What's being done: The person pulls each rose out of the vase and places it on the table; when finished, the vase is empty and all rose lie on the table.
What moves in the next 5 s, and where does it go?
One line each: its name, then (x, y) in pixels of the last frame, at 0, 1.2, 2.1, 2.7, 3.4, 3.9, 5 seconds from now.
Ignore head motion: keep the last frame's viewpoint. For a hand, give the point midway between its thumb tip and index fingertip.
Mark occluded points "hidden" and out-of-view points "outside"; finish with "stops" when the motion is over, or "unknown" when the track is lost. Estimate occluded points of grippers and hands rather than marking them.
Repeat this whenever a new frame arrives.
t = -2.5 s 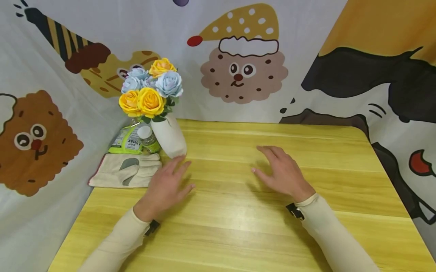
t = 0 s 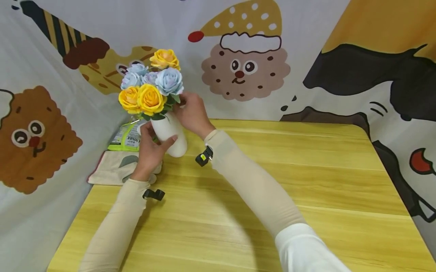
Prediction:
pale yellow rose: (165, 60) (178, 34) (271, 62) (226, 88) (202, 137) (197, 147) (195, 156)
right hand: (171, 100) (174, 86) (233, 80) (214, 121) (200, 167) (196, 178) (185, 144)

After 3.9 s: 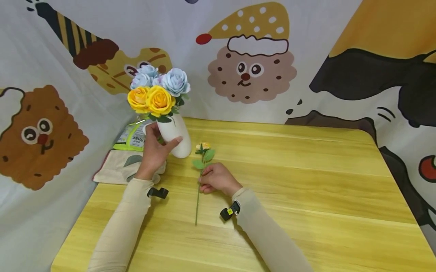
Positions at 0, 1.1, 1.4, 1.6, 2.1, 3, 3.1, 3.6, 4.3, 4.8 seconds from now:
light blue rose: (176, 82) (176, 82) (176, 82) (176, 82) (176, 82) (227, 42) (241, 43) (281, 63) (260, 95) (242, 118)
right hand: (200, 179) (190, 145) (179, 123) (176, 114) (176, 113) (195, 81) (205, 79) (243, 85) (240, 119) (230, 144)

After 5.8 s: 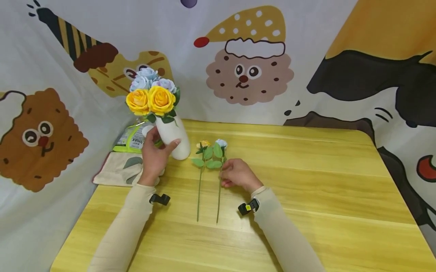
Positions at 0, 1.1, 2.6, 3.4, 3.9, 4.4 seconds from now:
yellow rose: (161, 100) (161, 100) (159, 101) (198, 88) (247, 85) (280, 90)
right hand: (221, 174) (205, 154) (166, 117) (183, 103) (211, 97) (239, 101)

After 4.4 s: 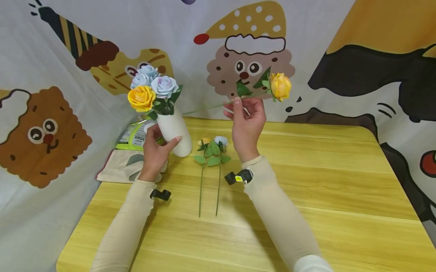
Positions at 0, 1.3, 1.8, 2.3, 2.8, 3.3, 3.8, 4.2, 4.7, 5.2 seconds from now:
yellow rose: (279, 87) (241, 125) (234, 141) stops
right hand: (239, 98) (236, 149) (234, 163) (233, 165) (232, 159) (221, 149) (199, 137) (173, 124) (158, 112) (162, 110)

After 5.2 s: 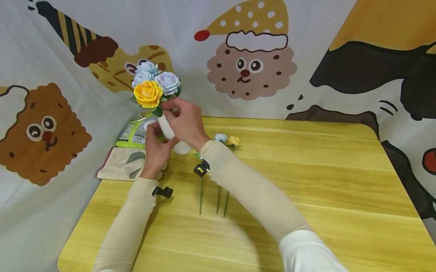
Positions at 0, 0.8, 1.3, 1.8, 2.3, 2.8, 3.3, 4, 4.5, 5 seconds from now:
yellow rose: (148, 94) (202, 79) (249, 84) (288, 86) (283, 90) (263, 110) (252, 131) (246, 141) stops
right hand: (163, 108) (185, 93) (216, 92) (251, 92) (257, 110) (253, 131) (250, 150) (247, 158) (250, 152) (234, 138)

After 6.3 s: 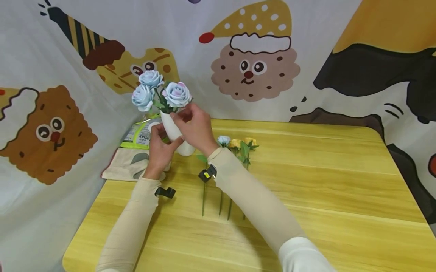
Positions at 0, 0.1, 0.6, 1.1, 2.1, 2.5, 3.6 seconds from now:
blue rose with pink tinge: (177, 94) (177, 95) (181, 89) (209, 75) (288, 96) (296, 100) (275, 138)
right hand: (177, 113) (176, 112) (177, 105) (191, 91) (256, 98) (272, 106) (270, 152)

